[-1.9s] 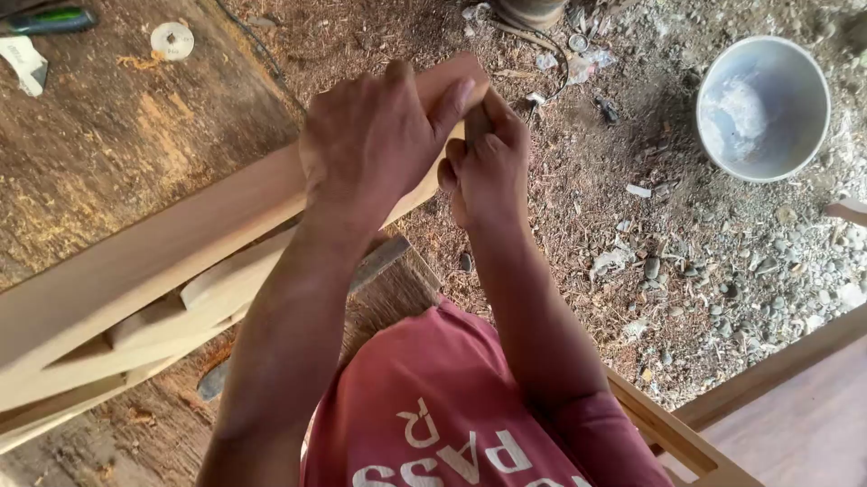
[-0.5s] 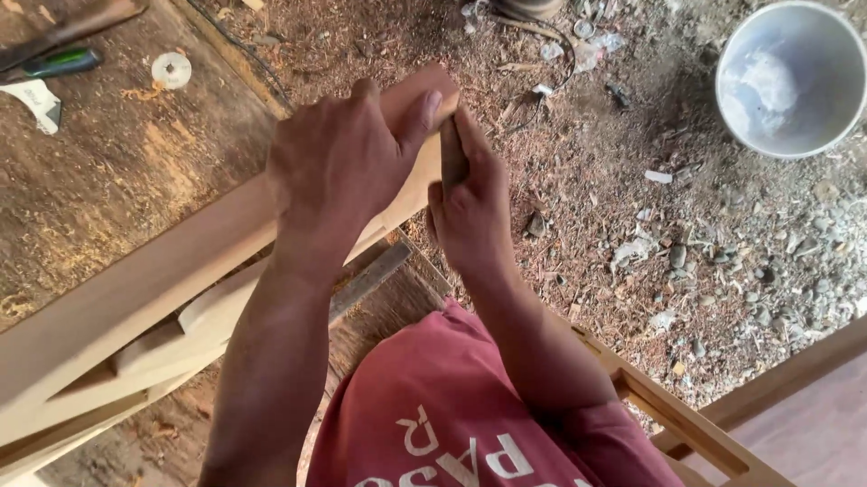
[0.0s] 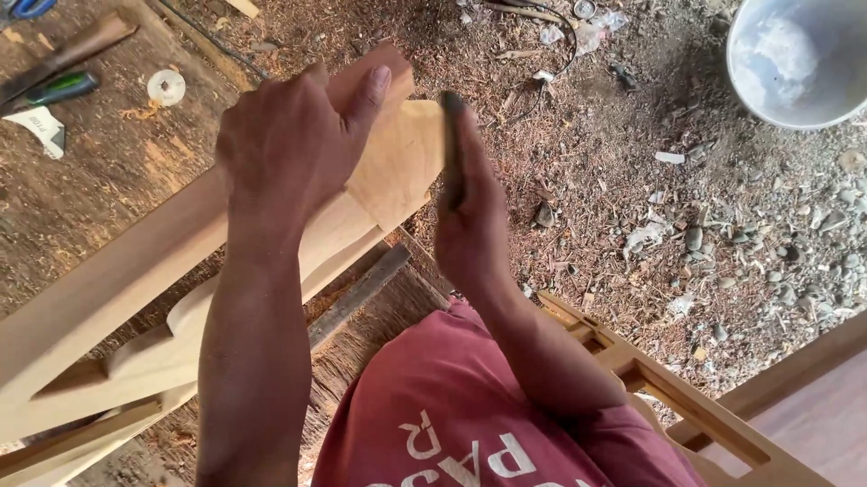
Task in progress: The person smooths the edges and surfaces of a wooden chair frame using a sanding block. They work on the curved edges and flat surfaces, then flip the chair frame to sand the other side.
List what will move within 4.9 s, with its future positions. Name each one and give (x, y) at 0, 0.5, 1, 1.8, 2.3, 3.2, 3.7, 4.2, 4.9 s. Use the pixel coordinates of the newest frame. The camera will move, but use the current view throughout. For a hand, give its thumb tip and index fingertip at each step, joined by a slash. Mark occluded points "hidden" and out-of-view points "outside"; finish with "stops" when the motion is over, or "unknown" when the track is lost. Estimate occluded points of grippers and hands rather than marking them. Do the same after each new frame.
wooden chair frame: (183, 327) (185, 325) (186, 326) (183, 329) (183, 320) (182, 310) (170, 312) (167, 307) (167, 300)
dark sanding block: (451, 146) (412, 113) (409, 142) (413, 110) (405, 141) (411, 86) (405, 116) (409, 82) (432, 85)
left hand: (384, 71)/(324, 113) (396, 83)/(326, 112) (393, 84)/(328, 106) (393, 79)/(325, 113) (387, 71)/(316, 104) (381, 61)/(312, 87) (365, 51)/(303, 96) (367, 44)/(299, 80) (356, 37)/(294, 84)
right hand: (456, 180)/(456, 98) (419, 160)/(423, 76) (412, 139)/(409, 96) (417, 134)/(428, 61) (412, 176)/(422, 96) (421, 110)/(425, 43) (403, 196)/(413, 106) (421, 130)/(423, 42) (435, 147)/(415, 60)

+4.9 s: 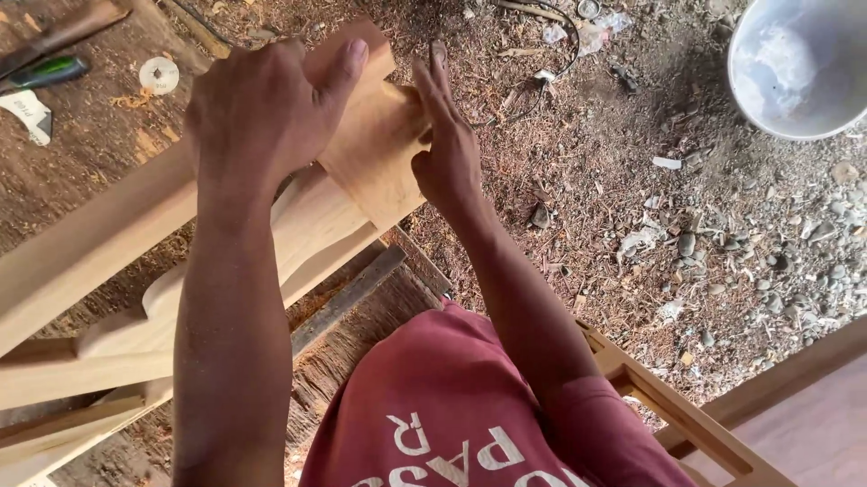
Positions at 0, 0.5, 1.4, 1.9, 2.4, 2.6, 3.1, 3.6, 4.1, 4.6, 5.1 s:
dark sanding block: (435, 92) (419, 131) (433, 104) (417, 85) (423, 104) (427, 84) (418, 89) (408, 107) (408, 100) (407, 116) (401, 102)
left hand: (359, 45)/(294, 89) (356, 41)/(289, 96) (360, 57)/(301, 101) (362, 46)/(296, 93) (348, 34)/(293, 96) (347, 30)/(293, 80) (346, 40)/(290, 105) (355, 61)/(311, 91) (364, 67)/(318, 91) stops
right hand: (436, 154)/(419, 67) (423, 185)/(414, 106) (422, 156)/(426, 79) (419, 98)/(424, 43) (413, 166)/(416, 82) (420, 135)/(429, 52) (410, 138)/(416, 55) (421, 169)/(400, 68) (418, 133)/(385, 77) (424, 156)/(404, 77) (398, 139)/(380, 51)

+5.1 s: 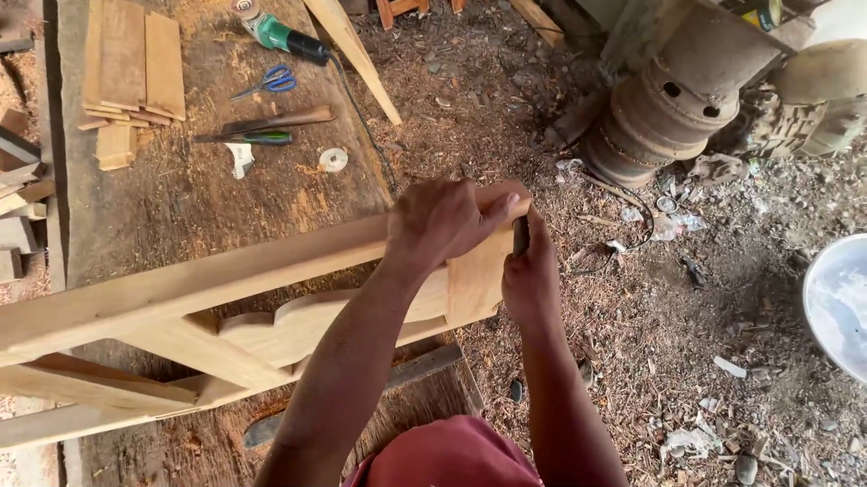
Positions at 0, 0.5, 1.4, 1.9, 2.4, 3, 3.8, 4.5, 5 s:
dark sanding block: (520, 235) (518, 240) (511, 236) (509, 232) (519, 230) (520, 266) (517, 248) stops
right hand: (510, 259)/(517, 199) (508, 278)/(520, 220) (506, 235)/(519, 185) (488, 257)/(521, 196) (506, 256)/(521, 198) (523, 308)/(524, 240) (517, 272)/(517, 217) (517, 286)/(525, 224) (517, 274)/(530, 214)

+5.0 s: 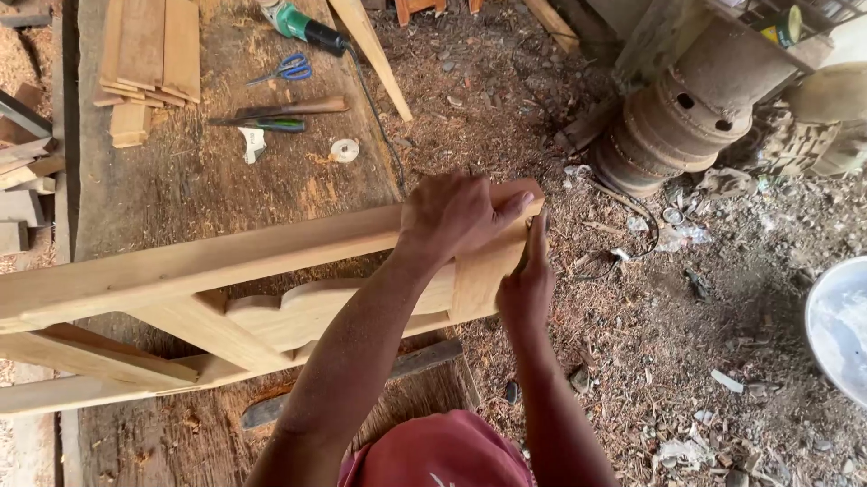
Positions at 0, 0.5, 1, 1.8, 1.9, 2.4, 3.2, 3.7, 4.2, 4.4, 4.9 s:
dark sanding block: (527, 246) (534, 235) (531, 253) (530, 256) (532, 243) (539, 231) (530, 235) (517, 258) (535, 231) (528, 256) (540, 236)
right hand: (524, 272)/(542, 213) (535, 247)/(533, 200) (528, 290)/(539, 225) (526, 298)/(540, 225) (532, 277)/(542, 212) (539, 258)/(548, 195) (533, 276)/(543, 204) (511, 292)/(534, 222) (533, 266)/(543, 203) (518, 301)/(541, 222) (523, 269)/(550, 206)

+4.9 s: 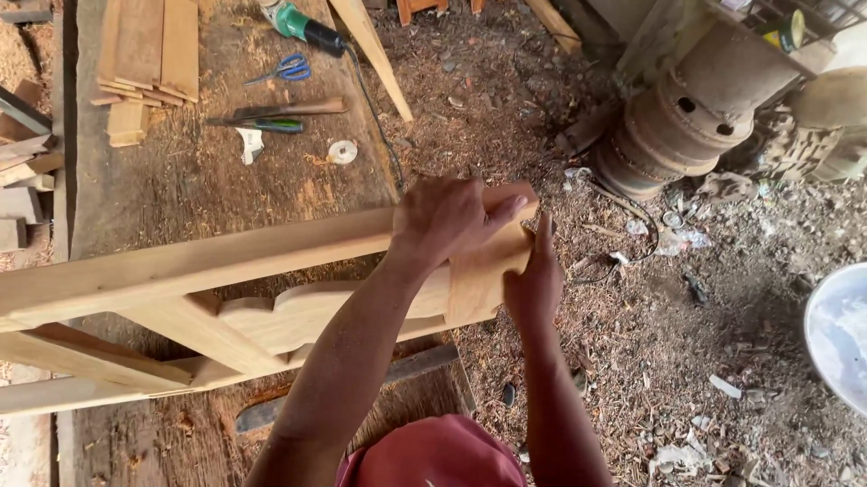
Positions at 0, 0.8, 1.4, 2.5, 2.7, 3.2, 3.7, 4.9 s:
wooden chair frame: (287, 314) (290, 314) (296, 310) (301, 306) (302, 306) (302, 310) (304, 307) (330, 311)
dark sanding block: (535, 243) (536, 245) (530, 265) (540, 246) (532, 255) (537, 248) (531, 245) (553, 252)
left hand: (517, 205)/(470, 206) (515, 202)/(469, 205) (506, 199)/(465, 205) (509, 199)/(462, 196) (510, 201)/(458, 198) (510, 206)/(459, 204) (510, 204)/(457, 204) (513, 218)/(458, 226)
right hand: (519, 277)/(545, 214) (527, 277)/(546, 214) (521, 298)/(543, 234) (511, 280)/(549, 226) (500, 297)/(543, 237) (512, 271)/(548, 226) (502, 278)/(541, 226) (545, 298)/(547, 237)

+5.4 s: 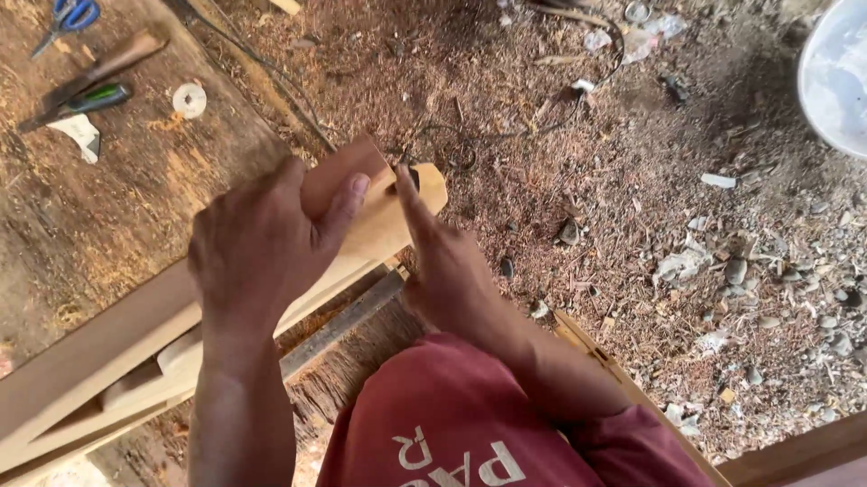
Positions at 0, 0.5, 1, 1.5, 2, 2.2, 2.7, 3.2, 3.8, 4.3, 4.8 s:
wooden chair frame: (173, 365) (179, 372) (176, 367) (177, 383) (153, 384) (149, 387) (150, 386) (150, 380) (148, 379) (140, 381) (138, 376)
dark sanding block: (412, 187) (432, 166) (410, 193) (412, 220) (405, 204) (410, 191) (410, 201) (395, 182) (399, 180) (393, 150) (389, 180)
left hand: (356, 187)/(300, 207) (365, 192)/(312, 207) (351, 183)/(300, 211) (368, 189)/(313, 215) (364, 183)/(305, 163) (372, 178)/(304, 174) (364, 172)/(300, 176) (362, 168)/(303, 151) (361, 163)/(301, 143) (355, 156)/(297, 162) (348, 153)/(300, 167)
right hand: (432, 262)/(405, 170) (445, 223)/(429, 134) (415, 258)/(396, 170) (427, 267)/(399, 153) (406, 238)/(377, 175) (416, 236)/(399, 151) (431, 253)/(404, 167) (395, 216)/(379, 159) (383, 206)/(377, 154) (402, 192)/(408, 98) (381, 228)/(410, 124)

